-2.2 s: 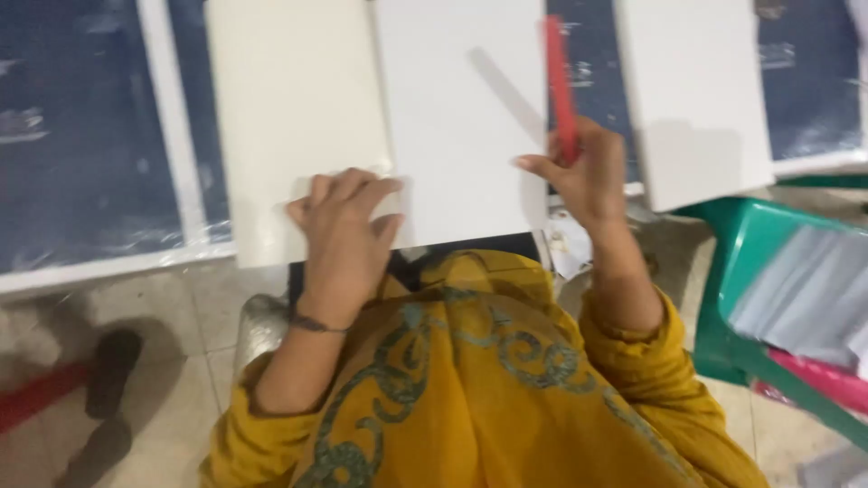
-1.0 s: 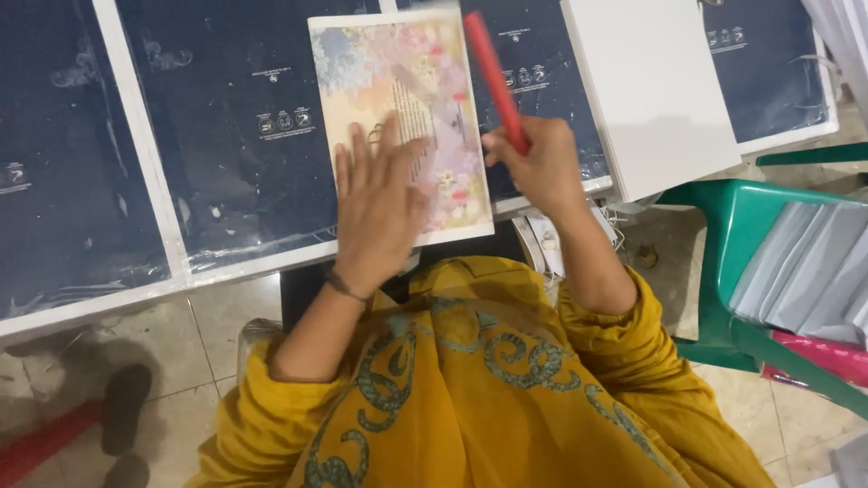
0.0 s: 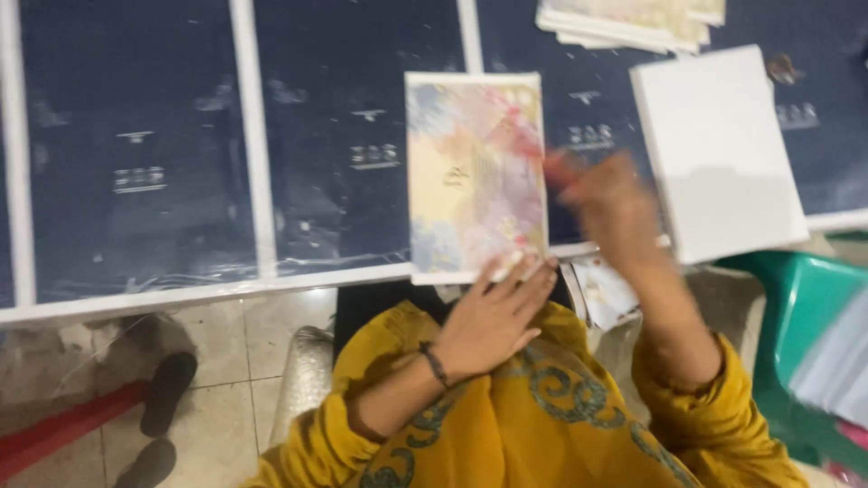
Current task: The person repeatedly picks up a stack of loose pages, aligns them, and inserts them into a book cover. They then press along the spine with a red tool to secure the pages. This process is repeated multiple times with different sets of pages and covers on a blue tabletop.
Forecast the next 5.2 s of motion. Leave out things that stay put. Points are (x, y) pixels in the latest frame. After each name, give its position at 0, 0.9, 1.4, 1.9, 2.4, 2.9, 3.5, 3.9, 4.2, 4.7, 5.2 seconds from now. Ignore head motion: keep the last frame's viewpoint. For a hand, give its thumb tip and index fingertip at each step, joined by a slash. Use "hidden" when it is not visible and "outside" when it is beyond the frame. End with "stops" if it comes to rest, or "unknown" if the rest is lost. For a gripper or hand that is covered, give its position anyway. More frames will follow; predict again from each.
red folding stick: (559, 168) (519, 112) (569, 180) (559, 181) (774, 80) (594, 140) (552, 188) (553, 222) (549, 228) (560, 232) (548, 211)
floral book cover: (476, 176) (476, 185) (485, 183) (474, 190) outside (627, 23) stops
floral book cover: hidden hidden hidden hidden (155, 116) (158, 116) (377, 123) (446, 170) (443, 174) (451, 177) (452, 177)
left hand: (544, 330)/(556, 280) (510, 290)/(531, 264) (518, 310)/(532, 228) (513, 335)/(535, 325) (364, 232)/(372, 219) (217, 151)/(204, 101) (288, 147)/(278, 113) (440, 217)/(452, 213) (514, 265)/(484, 257) (509, 272)/(496, 262) (466, 252)/(463, 246)
right hand: (578, 190)/(568, 195) (538, 138)/(537, 115) (550, 205)/(550, 209) (535, 218)/(550, 217) (692, 95)/(725, 5) (584, 185)/(579, 172) (518, 228)/(510, 205) (519, 246)/(518, 236) (505, 256)/(507, 242) (514, 255)/(513, 250) (521, 254)/(536, 215)

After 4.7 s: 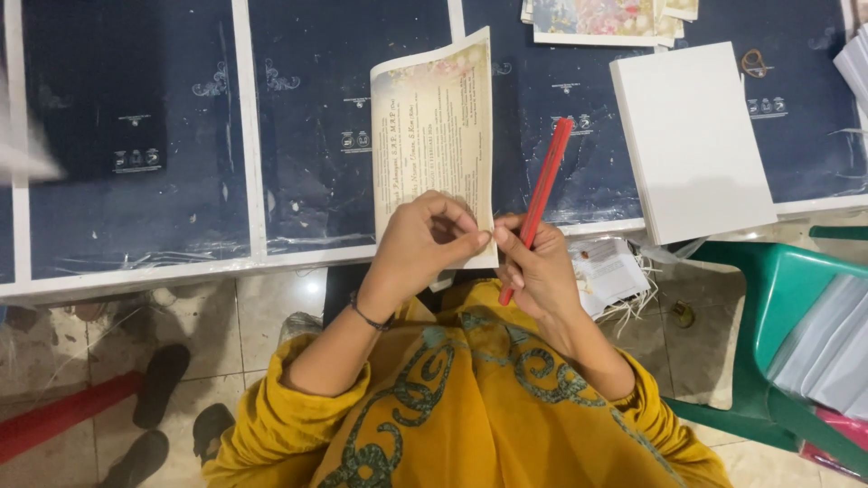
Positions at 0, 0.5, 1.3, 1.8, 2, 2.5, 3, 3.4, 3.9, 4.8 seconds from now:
red folding stick: (538, 207) (528, 188) (780, 119) (864, 109) (740, 173) (600, 136) (569, 118) (544, 136) (535, 130) (561, 129)
floral book cover: (434, 152) (436, 154) (416, 168) (417, 164) (419, 161) (401, 156) (410, 164) (407, 166) (400, 157) (466, 151)
white page set: hidden hidden (682, 142) (756, 92) (636, 118) (493, 142) (480, 153) (478, 157) (465, 154) hidden
left hand: (488, 241)/(475, 233) (447, 224)/(445, 217) (275, 245)/(273, 243) (327, 221)/(318, 203) (406, 227)/(410, 203) (430, 241)/(429, 215) (422, 240)/(425, 218) (432, 268)/(447, 250) (384, 245)/(373, 205) (520, 289)/(518, 236)
right hand: (495, 230)/(495, 226) (503, 230)/(517, 192) (716, 153)/(769, 164) (758, 143)/(813, 165) (680, 161)/(712, 155) (550, 168)/(564, 167) (533, 183)/(557, 170) (531, 186)/(552, 175) (519, 184)/(538, 175) (580, 166)/(577, 134)

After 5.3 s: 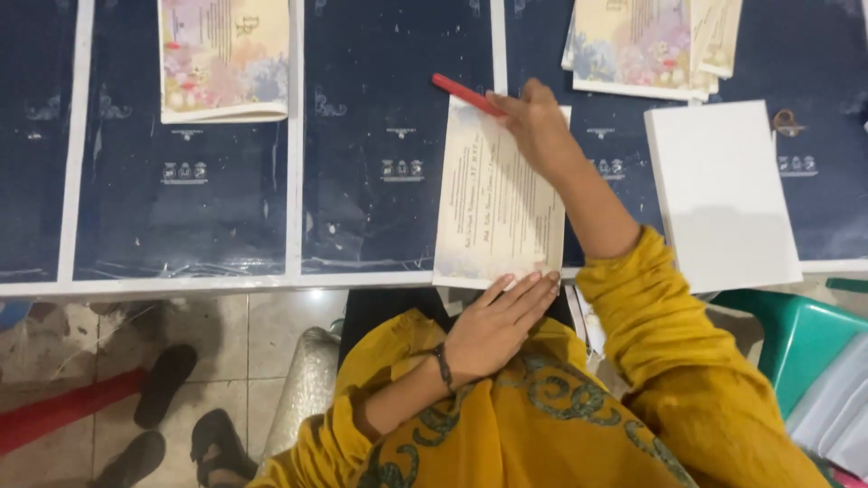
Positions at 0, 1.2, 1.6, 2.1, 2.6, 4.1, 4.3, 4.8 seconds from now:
red folding stick: (475, 98) outside (661, 139) (611, 178) (611, 208) (623, 269) stops
floral book cover: (502, 192) outside (718, 98) stops
floral book cover: (225, 47) (258, 54) (242, 49) (453, 49) (585, 71) (548, 214) (544, 213) (540, 216)
left hand: (529, 317)/(556, 291) (322, 90)/(302, 74) (274, 58)/(268, 55) (372, 49)/(337, 47) (471, 180)/(440, 181) (557, 325)/(558, 256) (557, 320)/(554, 265) (549, 315)/(555, 267)
right hand: (500, 118)/(491, 89) (744, 16)/(755, 26) (636, 177)/(631, 167) (573, 206)/(563, 193) (647, 198)/(562, 199) (560, 291)/(566, 267) (558, 291)/(562, 264) (559, 297)/(560, 271)

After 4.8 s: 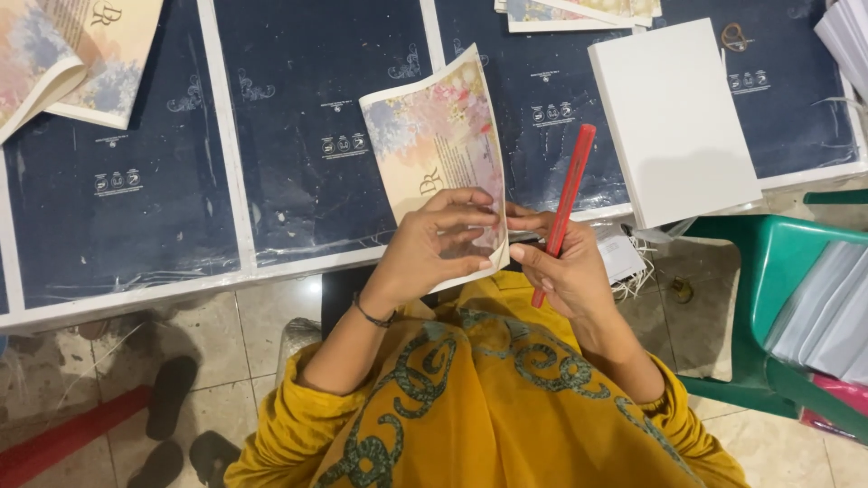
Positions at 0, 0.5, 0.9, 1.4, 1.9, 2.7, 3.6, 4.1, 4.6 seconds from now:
red folding stick: (564, 213) (548, 208) (550, 205) (585, 191) (733, 100) (721, 141) (585, 130) (552, 131) (545, 135)
floral book cover: (439, 163) (436, 163) (437, 168) (428, 141) (409, 165) (408, 155) (404, 156) stops
white page set: (675, 122) (675, 122) (675, 122) (675, 122) (658, 126) (603, 111) (478, 142) stops
left hand: (497, 267)/(498, 218) (491, 256)/(499, 215) (495, 254)/(499, 211) (310, 255)/(306, 226) (304, 279)/(308, 255) (415, 234)/(414, 206) (433, 230)/(425, 204) (420, 232)/(421, 206) (441, 260)/(453, 245)
right hand: (508, 248)/(507, 222) (515, 248)/(512, 218) (510, 250)/(515, 228) (573, 237)/(563, 220) (677, 145)/(724, 153) (648, 152)/(670, 141) (540, 166)/(555, 156) (532, 185)/(548, 172) (531, 187)/(551, 178)

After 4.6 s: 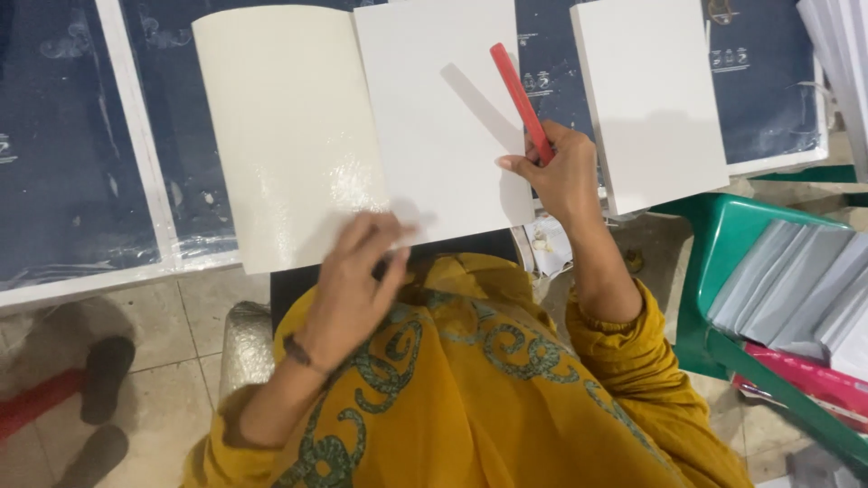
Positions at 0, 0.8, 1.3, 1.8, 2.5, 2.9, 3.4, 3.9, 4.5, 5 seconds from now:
red folding stick: (522, 106) (523, 120) (480, 168) (505, 113) (306, 96) (501, 39) outside outside (507, 149) (501, 172)
floral book cover: (366, 133) (414, 124) (414, 119) (413, 126) (400, 125) (422, 125) outside outside stops
floral book cover: hidden hidden hidden hidden hidden (21, 9) (21, 9) outside (361, 62) (382, 96)
left hand: (407, 250)/(421, 232) (456, 198)/(441, 140) (458, 207)/(446, 150) (470, 223)/(472, 164) (465, 267)/(487, 236) (437, 238)/(459, 201) (348, 171)/(341, 147) (73, 92)/(49, 32) (287, 131)/(288, 94) (457, 199)/(436, 200)
right hand: (505, 164)/(527, 154) (494, 176)/(510, 140) (475, 223)/(484, 169) (525, 146)/(523, 124) (371, 101)/(368, 116) (517, 80)/(517, 57) (596, 17)/(615, 41) (584, 41)/(587, 41) (476, 182)/(473, 170) (461, 198)/(462, 183)

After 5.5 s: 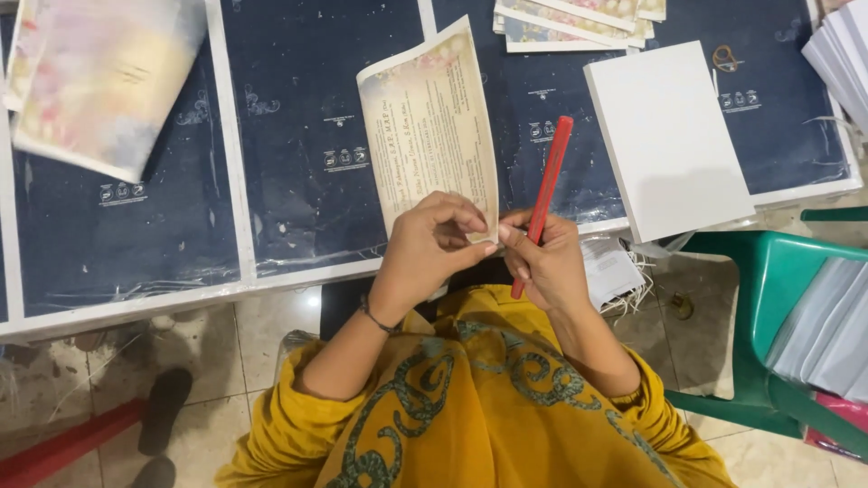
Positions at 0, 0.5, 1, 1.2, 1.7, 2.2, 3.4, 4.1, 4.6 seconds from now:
red folding stick: (542, 203) (546, 204) (565, 189) (647, 136) (774, 105) (643, 141) (535, 146) (554, 135) (521, 165)
floral book cover: (429, 142) (434, 150) (417, 166) (409, 182) (412, 176) (403, 172) (401, 182) (454, 165) (451, 158)
white page set: (669, 141) (669, 141) (669, 141) (669, 141) (670, 123) (518, 150) (468, 164) hidden hidden
left hand: (497, 251)/(484, 228) (491, 247)/(488, 233) (305, 284)/(297, 292) (300, 301)/(301, 320) (307, 262)/(299, 266) (446, 248)/(434, 216) (440, 276)/(452, 261) (468, 226)/(465, 189) (506, 273)/(495, 212)
right hand: (498, 228)/(503, 225) (507, 238)/(512, 231) (565, 230)/(576, 215) (628, 182)/(645, 182) (700, 148)/(769, 152) (570, 183)/(592, 184) (529, 192)/(548, 183) (535, 175)/(538, 179) (543, 193)/(540, 171)

